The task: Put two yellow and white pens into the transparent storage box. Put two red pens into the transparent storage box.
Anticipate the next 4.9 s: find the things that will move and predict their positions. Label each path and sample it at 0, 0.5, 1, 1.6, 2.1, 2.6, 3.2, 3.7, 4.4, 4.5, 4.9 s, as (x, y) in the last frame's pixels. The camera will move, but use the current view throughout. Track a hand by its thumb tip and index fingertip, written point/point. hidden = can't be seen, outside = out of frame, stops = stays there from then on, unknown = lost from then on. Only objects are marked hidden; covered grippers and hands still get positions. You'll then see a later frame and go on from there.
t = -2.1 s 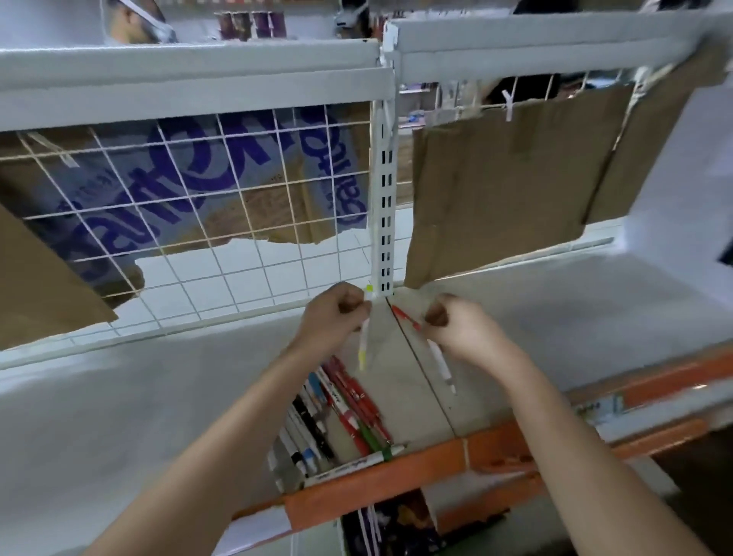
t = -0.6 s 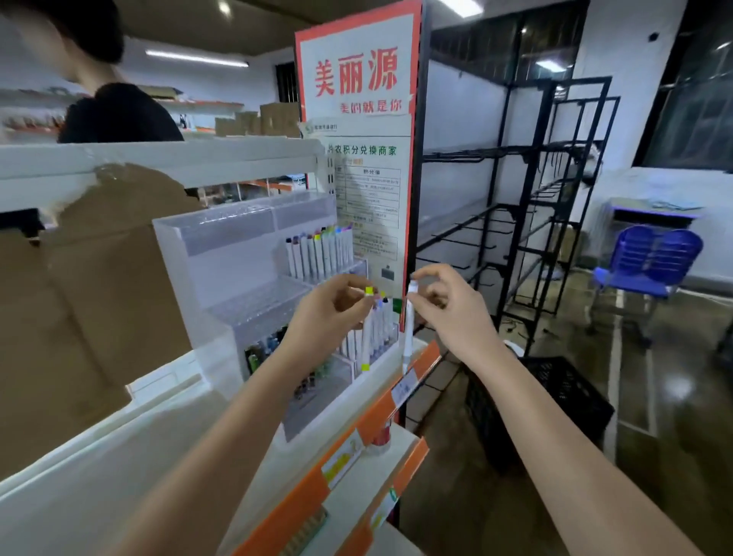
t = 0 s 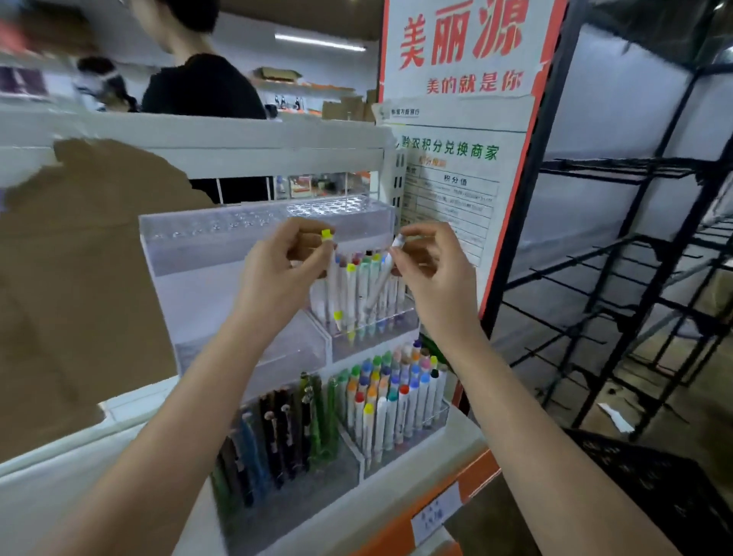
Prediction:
white marker with yellow ends: (332, 276) (313, 271) (320, 273) (329, 276) (341, 307) (334, 290) stops
white marker with pale ends: (381, 279) (354, 299) (354, 300) (338, 299) stops
left hand: (327, 242)/(333, 232) (308, 241)/(315, 227) (319, 242)/(324, 230) (304, 302)/(311, 295) (297, 314)/(300, 313) (259, 316)/(259, 307) outside unknown
right hand: (391, 248)/(400, 234) (336, 264)/(342, 263) (335, 265)/(343, 263) (323, 263)/(325, 231) (322, 278)/(328, 277) (285, 289)/(276, 274) outside outside outside outside outside

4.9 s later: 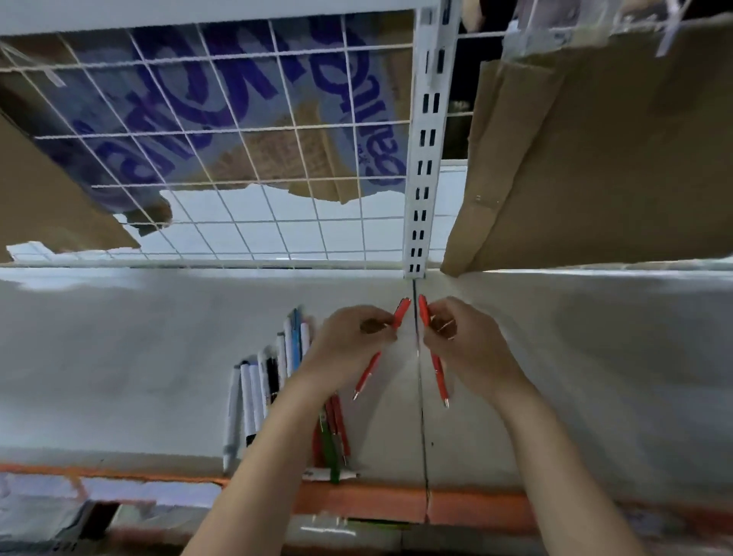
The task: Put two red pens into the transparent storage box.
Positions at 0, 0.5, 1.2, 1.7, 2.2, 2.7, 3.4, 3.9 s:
red pen: (435, 353) outside outside outside outside outside outside outside
red pen: (381, 349) (710, 426) outside outside outside outside outside outside
left hand: (397, 328)/(405, 320) (706, 404)/(718, 403) outside outside outside outside outside outside
right hand: (422, 326)/(418, 319) outside outside outside outside outside outside outside

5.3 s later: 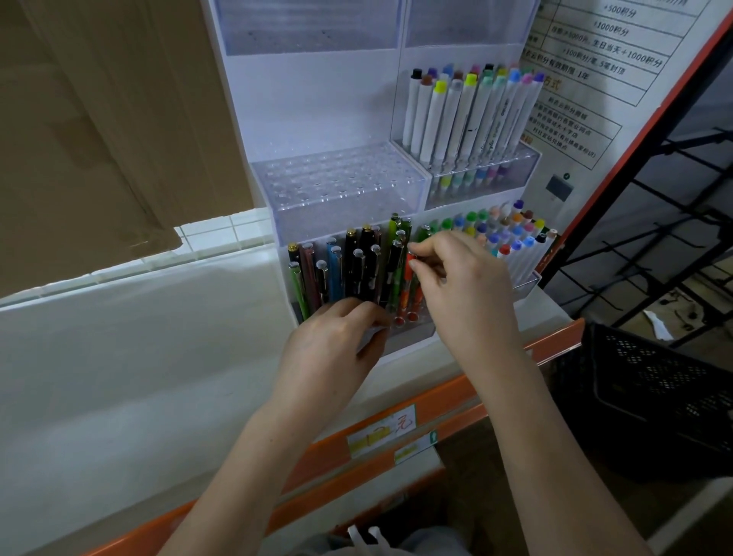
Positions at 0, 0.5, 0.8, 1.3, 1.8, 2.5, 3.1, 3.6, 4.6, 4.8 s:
red pen: hidden hidden hidden hidden outside outside outside outside (367, 498) (408, 414)
red pen: hidden hidden hidden hidden hidden outside outside outside (298, 477) (354, 406)
left hand: (383, 330)/(387, 322) (383, 330)/(385, 323) (381, 338)/(380, 329) (191, 421)/(188, 408) outside outside outside outside (301, 466)/(317, 461) (367, 382)/(380, 385)
right hand: (414, 261)/(415, 253) (416, 254)/(419, 248) (423, 252)/(417, 236) (229, 408)/(218, 388) outside outside outside outside (347, 478)/(358, 451) (401, 374)/(404, 366)

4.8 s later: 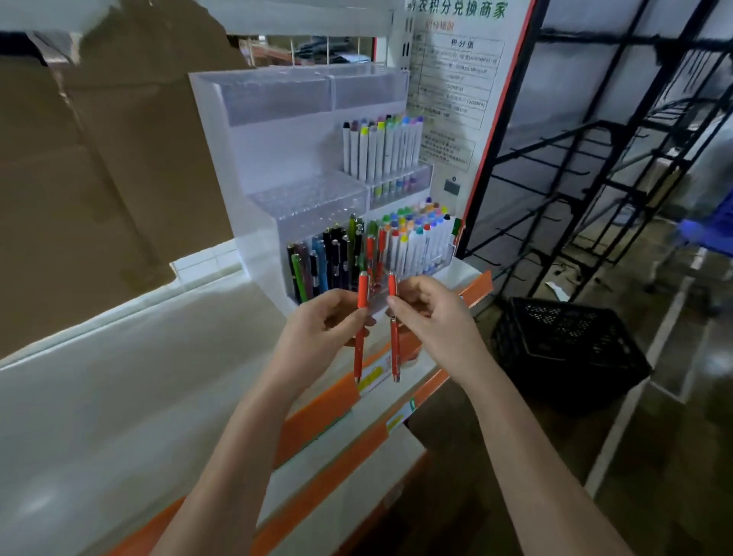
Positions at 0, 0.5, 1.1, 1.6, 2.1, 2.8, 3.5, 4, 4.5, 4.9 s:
red pen: (394, 328) (386, 241) (368, 255) (363, 260) (364, 258) (360, 264) stops
red pen: (361, 328) (353, 269) (349, 266) (343, 274) (346, 276) (364, 253) (353, 268) stops
left hand: (366, 306)/(375, 305) (356, 260)/(365, 239) (354, 256)/(359, 239) (347, 265)/(354, 247) (349, 269)/(358, 248) (347, 308)/(351, 302) (347, 306)/(350, 311) (346, 305)/(348, 311) (346, 304)/(348, 309) (338, 302)/(341, 306)
right hand: (385, 295)/(386, 294) (386, 229)/(394, 208) (367, 242)/(369, 227) (365, 241)/(364, 232) (366, 235)/(364, 230) (368, 234)/(370, 221) (352, 249)/(355, 239) (348, 255)/(353, 240) (349, 255)/(352, 243) (356, 248)/(354, 233)

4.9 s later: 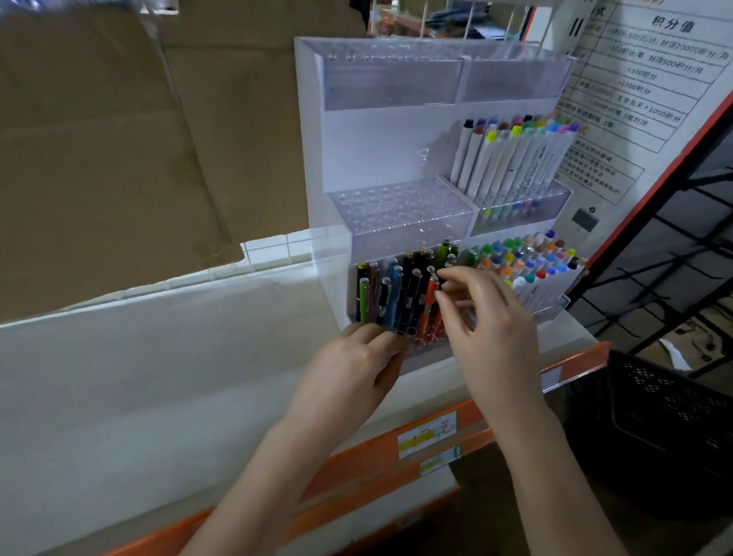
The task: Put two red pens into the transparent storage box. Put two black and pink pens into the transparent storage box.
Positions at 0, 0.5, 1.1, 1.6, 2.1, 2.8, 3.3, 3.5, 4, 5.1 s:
black pen: hidden outside outside outside outside outside outside outside outside (396, 414)
pink pen: hidden hidden outside outside outside outside outside outside hidden (423, 442)
left hand: (399, 351)/(403, 352) (193, 467)/(195, 449) outside outside outside outside outside outside outside (421, 402)/(406, 390)
right hand: (440, 292)/(442, 271) (231, 431)/(220, 402) outside outside outside outside outside outside unknown

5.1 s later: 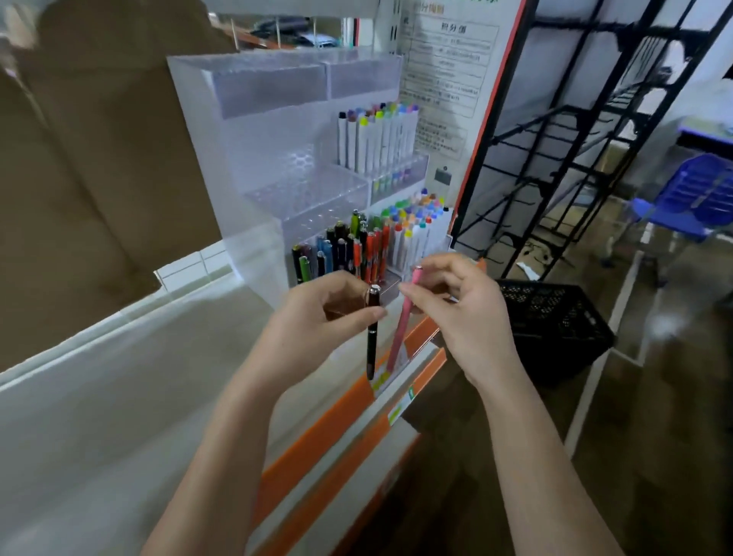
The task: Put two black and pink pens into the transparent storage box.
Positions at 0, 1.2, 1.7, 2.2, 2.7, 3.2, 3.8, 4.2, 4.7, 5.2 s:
black pen: (372, 332) (341, 264) (335, 274) (340, 278) (352, 278) (361, 253) (343, 276) (339, 281) stops
pink pen: (403, 320) (355, 272) (352, 275) (355, 271) (349, 293) stops
left hand: (388, 311)/(374, 311) (341, 254)/(328, 256) (340, 264)/(331, 260) (347, 267)/(336, 264) (356, 272)/(344, 269) (325, 318)/(325, 315) (322, 324)/(323, 322) stops
right hand: (397, 282)/(408, 266) (350, 251)/(358, 239) (352, 255)/(354, 244) (356, 254)/(361, 233) (347, 289)/(346, 270) (353, 252)/(364, 215) (342, 269)/(342, 242) (340, 264)/(337, 243) (340, 263)/(339, 245) (338, 263)/(334, 248)

